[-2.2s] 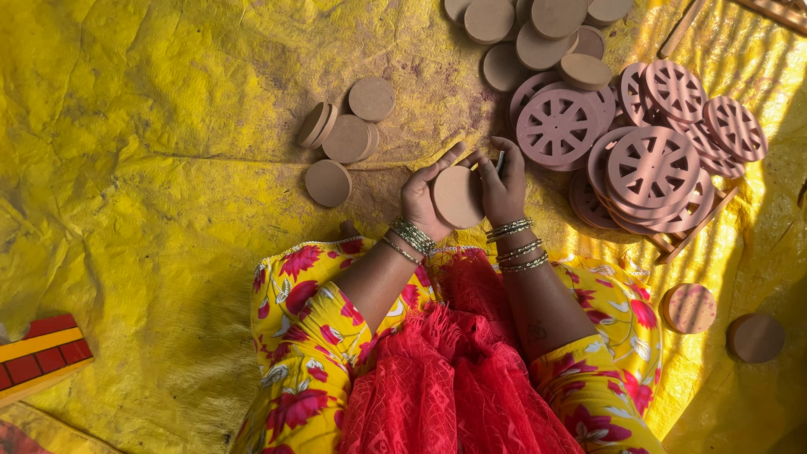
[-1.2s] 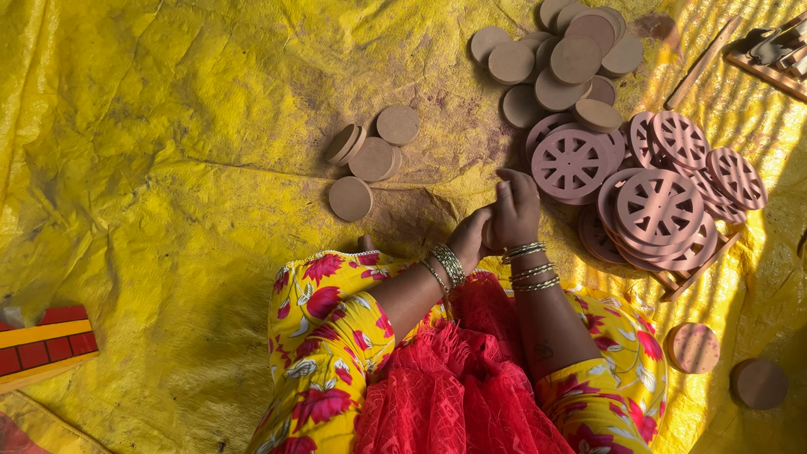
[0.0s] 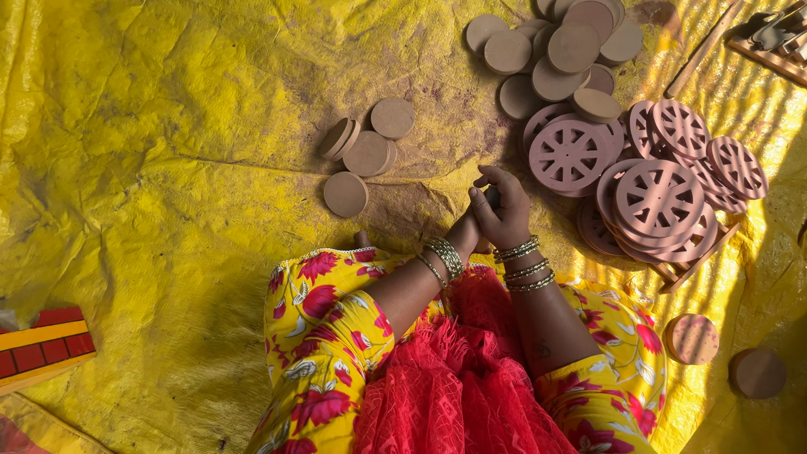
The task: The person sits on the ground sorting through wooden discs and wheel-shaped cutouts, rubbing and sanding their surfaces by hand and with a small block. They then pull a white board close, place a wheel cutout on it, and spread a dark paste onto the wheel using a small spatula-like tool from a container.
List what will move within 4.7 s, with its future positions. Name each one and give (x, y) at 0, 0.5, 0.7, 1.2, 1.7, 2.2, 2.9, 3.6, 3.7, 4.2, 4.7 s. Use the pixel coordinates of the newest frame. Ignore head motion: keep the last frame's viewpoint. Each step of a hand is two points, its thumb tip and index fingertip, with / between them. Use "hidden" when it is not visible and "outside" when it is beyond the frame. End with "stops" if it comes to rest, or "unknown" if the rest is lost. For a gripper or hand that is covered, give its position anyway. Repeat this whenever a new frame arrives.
plain brown wooden disc: hidden (503, 213) (497, 215) (497, 214) (497, 214) (497, 213) (487, 210) (493, 220) (493, 219) (482, 225) (473, 220)
left hand: (478, 192)/(502, 204) (493, 207)/(509, 194) (486, 201)/(508, 191) (487, 201)/(501, 213) (486, 200)/(501, 207) (494, 207)/(504, 205) (483, 196)/(487, 197) (486, 212)/(496, 229) (479, 211)/(500, 213) (474, 210)/(491, 231) (483, 210)/(485, 228)
right hand: (472, 192)/(483, 170) (510, 166)/(512, 157) (515, 168)/(519, 158) (481, 194)/(480, 181) (467, 203)/(463, 189) (509, 178)/(512, 181) (508, 174)/(496, 169) (508, 174)/(498, 166) (513, 173)/(501, 166) (502, 177)/(497, 172) (476, 192)/(480, 176)

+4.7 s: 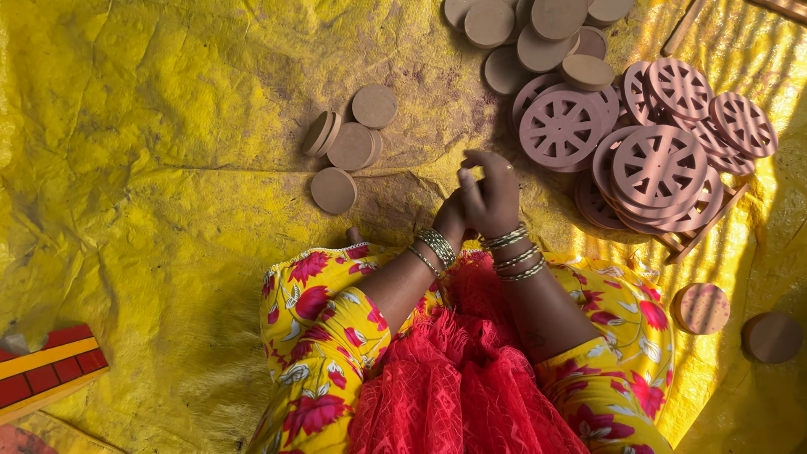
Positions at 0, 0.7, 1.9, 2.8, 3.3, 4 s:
plain brown wooden disc: (471, 201) (457, 194) (475, 214) (465, 182) (459, 175) (511, 194)
left hand: (481, 190)/(484, 208) (433, 165)/(455, 170) (478, 179)/(490, 199) (441, 164)/(467, 154) (446, 154)/(460, 143) (506, 176)/(528, 183)
right hand: (468, 174)/(472, 157) (475, 158)/(468, 154) (479, 158)/(480, 143) (416, 211)/(414, 175) (484, 141)/(497, 129) (519, 150)/(502, 145)

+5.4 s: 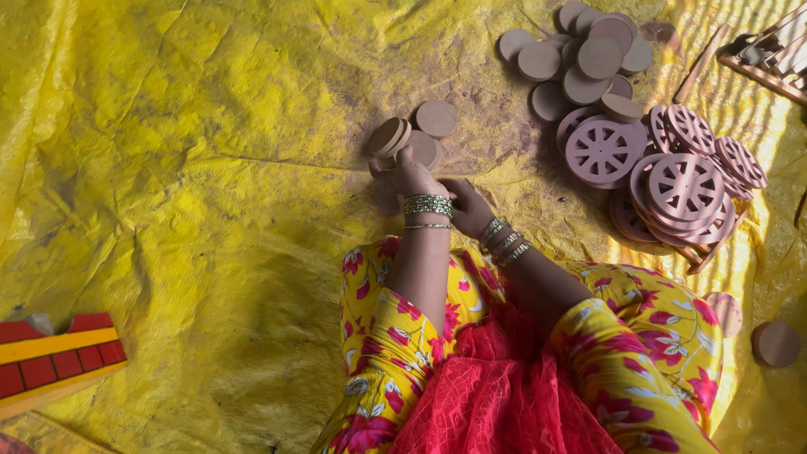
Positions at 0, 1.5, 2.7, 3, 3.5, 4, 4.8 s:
plain brown wooden disc: (622, 106) (534, 146) (518, 209) (514, 223) hidden hidden hidden
left hand: (408, 147)/(379, 162) (479, 180)/(482, 177) (480, 191)/(505, 186) (497, 203)/(514, 198) (463, 183)/(484, 188) (446, 181)/(473, 176) (480, 202)/(488, 217)
right hand: (433, 203)/(432, 173) (540, 167)/(543, 158) (485, 204)/(491, 173) (509, 178)/(509, 168) (466, 229)/(463, 193) (474, 223)/(471, 191) (498, 188)/(486, 181)

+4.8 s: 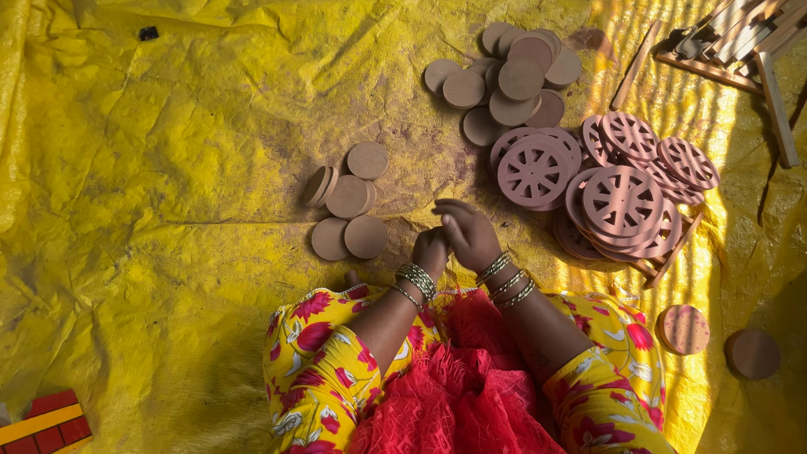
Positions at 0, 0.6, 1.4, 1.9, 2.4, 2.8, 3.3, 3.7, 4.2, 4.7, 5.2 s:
plain brown wooden disc: hidden hidden hidden (468, 232) (462, 238) (461, 239) (464, 228) (439, 216) (412, 203) (419, 214) (416, 211)
left hand: (446, 224)/(458, 238) (472, 256)/(466, 261) (465, 252)/(456, 259) (475, 246)/(469, 239) (470, 247)/(466, 239) (471, 258)/(466, 246) (470, 239)/(468, 223) (436, 212)/(461, 207) (389, 199)/(421, 197) (405, 202)/(418, 187) (404, 199)/(418, 184)
right hand: (451, 214)/(441, 207) (449, 217)/(454, 209) (445, 221)/(454, 221) (477, 184)/(476, 202) (459, 195)/(459, 211) (465, 199)/(473, 209) (481, 183)/(473, 201) (454, 200)/(459, 178) (415, 240)/(409, 212) (430, 220)/(429, 191) (431, 220)/(427, 191)

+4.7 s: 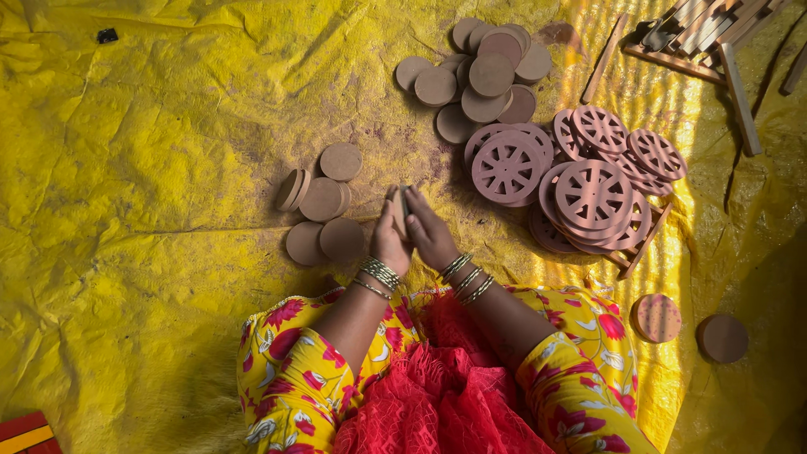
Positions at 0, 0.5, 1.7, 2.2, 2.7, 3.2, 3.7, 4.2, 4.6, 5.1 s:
plain brown wooden disc: (398, 213) (395, 210) (402, 199) (391, 199) (420, 202) hidden hidden hidden hidden (432, 224)
small dark sandpaper piece: (405, 203) (402, 204) (394, 215) (391, 229) hidden hidden hidden (484, 227) (473, 244) hidden
left hand: (384, 202)/(397, 186) (383, 198)/(397, 182) (381, 189)/(405, 182) (364, 189)/(384, 177) (392, 191)/(422, 187) (422, 203)/(451, 195) (415, 211)/(447, 202) (465, 209)/(492, 198) (454, 202)/(475, 194) (415, 205)/(435, 201)
right hand: (409, 219)/(407, 190) (410, 219)/(405, 190) (403, 233)/(401, 199) (403, 243)/(394, 214) (415, 251)/(409, 221) (424, 247)/(419, 216) (424, 250)/(422, 215) (487, 242)/(488, 206) (470, 258)/(477, 218) (433, 268)/(435, 238)

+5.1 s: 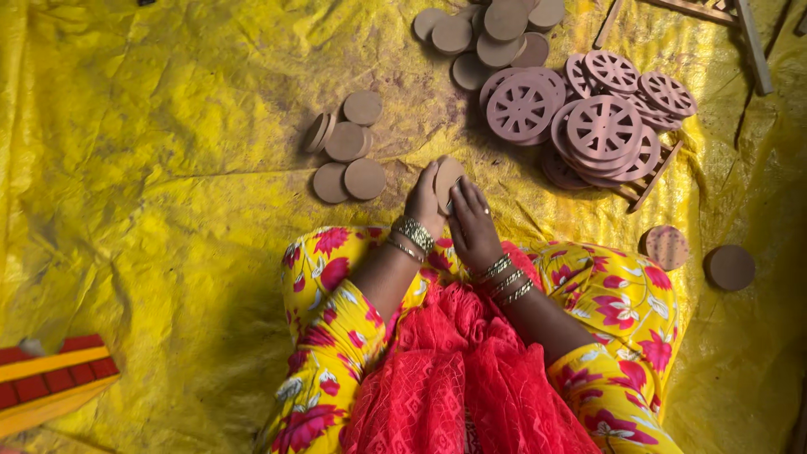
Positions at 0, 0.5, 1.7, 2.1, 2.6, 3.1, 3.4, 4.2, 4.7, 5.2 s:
plain brown wooden disc: (448, 183) (467, 205) (473, 199) (470, 198) (481, 200) (467, 199) stops
small dark sandpaper piece: hidden hidden (476, 190) (482, 192) (495, 188) (474, 197) hidden hidden hidden (481, 194)
left hand: (431, 163)/(450, 160) (457, 182)/(469, 179) (466, 183)/(479, 197) (480, 218)/(489, 201) (472, 211)/(483, 194) (472, 203)/(472, 198) (469, 211)/(471, 201) (472, 204)/(470, 201) (478, 207)/(475, 198) (476, 205)/(472, 204)
right hand: (449, 219)/(451, 189) (478, 218)/(475, 175) (480, 206)/(476, 174) (475, 215)/(476, 172) (487, 211)/(476, 172) (472, 209)/(464, 182) (481, 210)/(465, 184) (468, 215)/(451, 187) (485, 200)/(478, 165) (467, 208)/(463, 178)

